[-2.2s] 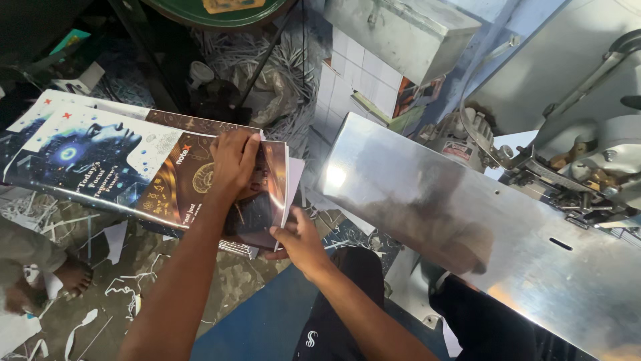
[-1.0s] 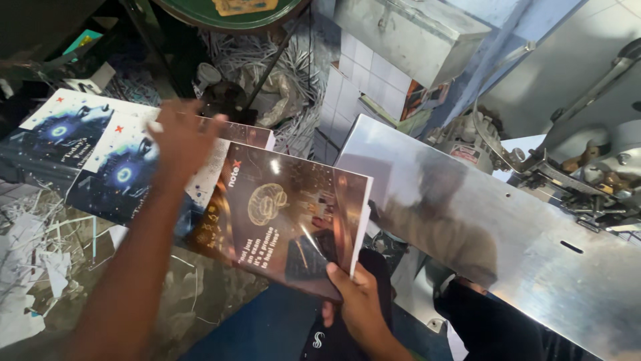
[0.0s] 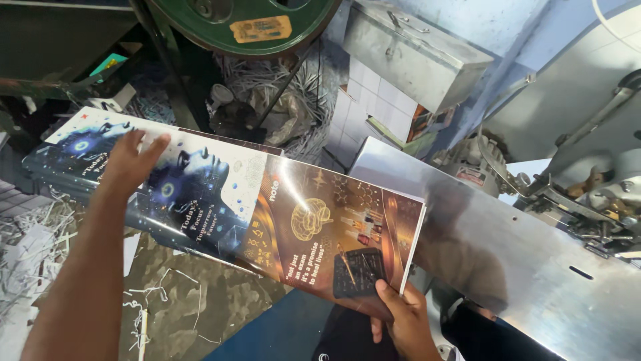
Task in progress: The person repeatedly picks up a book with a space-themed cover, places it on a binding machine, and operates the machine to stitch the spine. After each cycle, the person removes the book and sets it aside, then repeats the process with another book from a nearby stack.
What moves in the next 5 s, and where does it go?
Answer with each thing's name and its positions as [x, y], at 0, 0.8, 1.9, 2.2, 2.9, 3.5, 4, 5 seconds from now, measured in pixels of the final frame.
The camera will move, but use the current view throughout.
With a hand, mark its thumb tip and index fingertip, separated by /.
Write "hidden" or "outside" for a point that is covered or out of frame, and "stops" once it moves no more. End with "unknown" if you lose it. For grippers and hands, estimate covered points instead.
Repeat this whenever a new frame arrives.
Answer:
long space-themed blue and brown book: [258, 216] [283, 216] [298, 187] [301, 166] [341, 134] [348, 161] [368, 183] [422, 216]
left hand: [167, 141]/[147, 134] [262, 128]/[237, 147] [113, 149]/[129, 128] [152, 111]/[147, 89] [227, 14]/outside [271, 57]/[273, 48] [299, 90]/[302, 84] [337, 125]/[339, 116]
right hand: [384, 286]/[374, 282] [408, 292]/[398, 283] [451, 263]/[445, 270] [474, 226]/[467, 231] [545, 203]/[474, 200] [475, 220]/[479, 235] [512, 241]/[514, 255] [583, 282]/[577, 298]

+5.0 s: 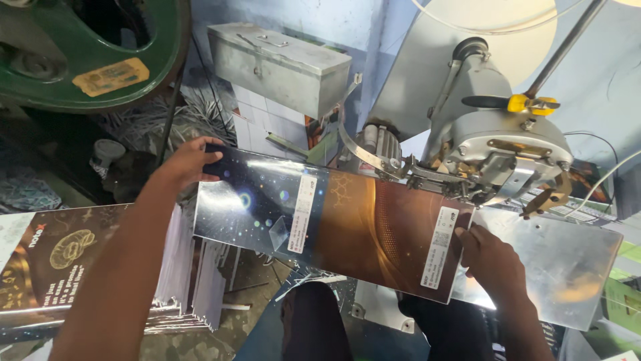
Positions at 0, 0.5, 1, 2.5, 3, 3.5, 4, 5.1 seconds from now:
long space-themed blue and brown book: [320, 219] [341, 225] [349, 227] stops
left hand: [220, 156]/[222, 146] [237, 159]/[237, 148] [242, 163]/[244, 146] [238, 159]/[240, 146] [232, 155]/[233, 154] [232, 155]/[232, 150] [238, 150]/[244, 148] [237, 151]/[246, 152]
right hand: [460, 232]/[463, 247] [479, 238]/[496, 203] [482, 230]/[494, 203] [485, 229]/[496, 200] [485, 230]/[495, 200] stops

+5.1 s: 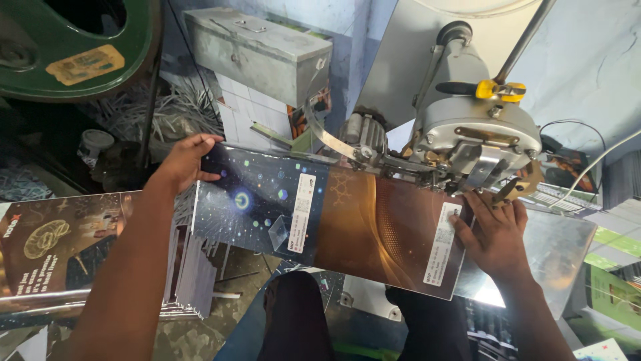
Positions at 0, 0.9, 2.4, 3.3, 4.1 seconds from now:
long space-themed blue and brown book: [322, 218] [326, 219] [367, 226] [372, 226] [409, 235]
left hand: [211, 140]/[220, 141] [213, 142]/[222, 143] [257, 150]/[248, 147] [262, 151]/[252, 147] [297, 157]/[288, 154]
right hand: [454, 223]/[466, 191] [457, 224]/[470, 193] [505, 235]/[521, 205] [511, 231]/[528, 205] [463, 215]/[481, 191]

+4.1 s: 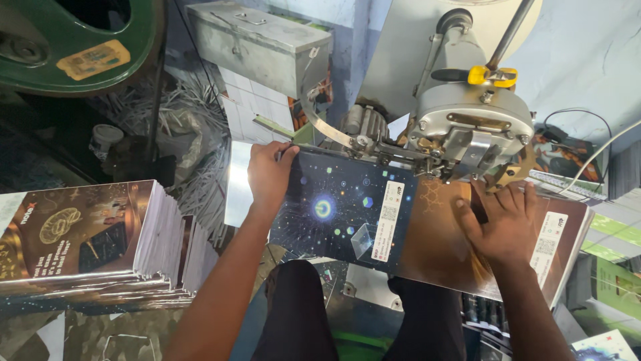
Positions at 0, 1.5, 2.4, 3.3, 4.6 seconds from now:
long space-themed blue and brown book: [406, 226] [439, 233] [458, 236] [498, 243] [519, 243]
left hand: [296, 149]/[287, 146] [319, 182]/[314, 161] [335, 185]/[330, 164] [366, 194]/[365, 168] [383, 198]/[383, 173]
right hand: [459, 205]/[477, 182] [458, 212]/[465, 185] [469, 215]/[482, 186] [444, 210]/[464, 179] [464, 213]/[483, 183]

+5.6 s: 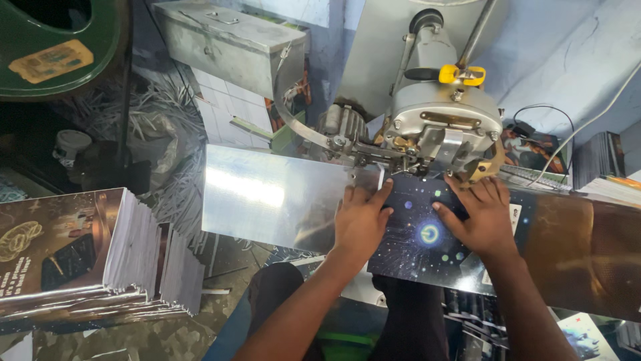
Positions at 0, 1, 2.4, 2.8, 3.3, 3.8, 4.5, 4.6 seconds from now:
long space-themed blue and brown book: [527, 244] [541, 245] [549, 249] [574, 252] [639, 304] outside outside outside
left hand: [390, 212]/[390, 183] [400, 211]/[401, 182] [405, 215]/[400, 181] [404, 218]/[395, 183] stops
right hand: [436, 209]/[449, 178] [447, 208]/[463, 186] [534, 231]/[527, 185] [568, 233]/[569, 203] outside outside outside outside

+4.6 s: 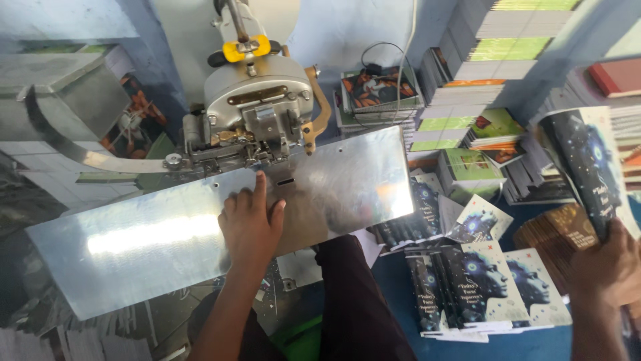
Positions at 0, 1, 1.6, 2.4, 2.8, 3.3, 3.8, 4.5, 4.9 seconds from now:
long space-themed blue and brown book: [605, 216] [471, 258] [446, 278] [446, 278] [446, 278] [446, 278] hidden hidden hidden
left hand: [283, 204]/[261, 173] [282, 203]/[260, 172] [282, 206]/[259, 173] [215, 230]/[201, 207] [180, 245]/[159, 223] [134, 283]/[110, 259] outside outside outside
right hand: [597, 236]/[606, 226] [464, 237]/[480, 212] [427, 175]/[433, 156] [281, 204]/[267, 187] [223, 223]/[202, 206] [146, 238]/[118, 206] [141, 240]/[115, 209] stops

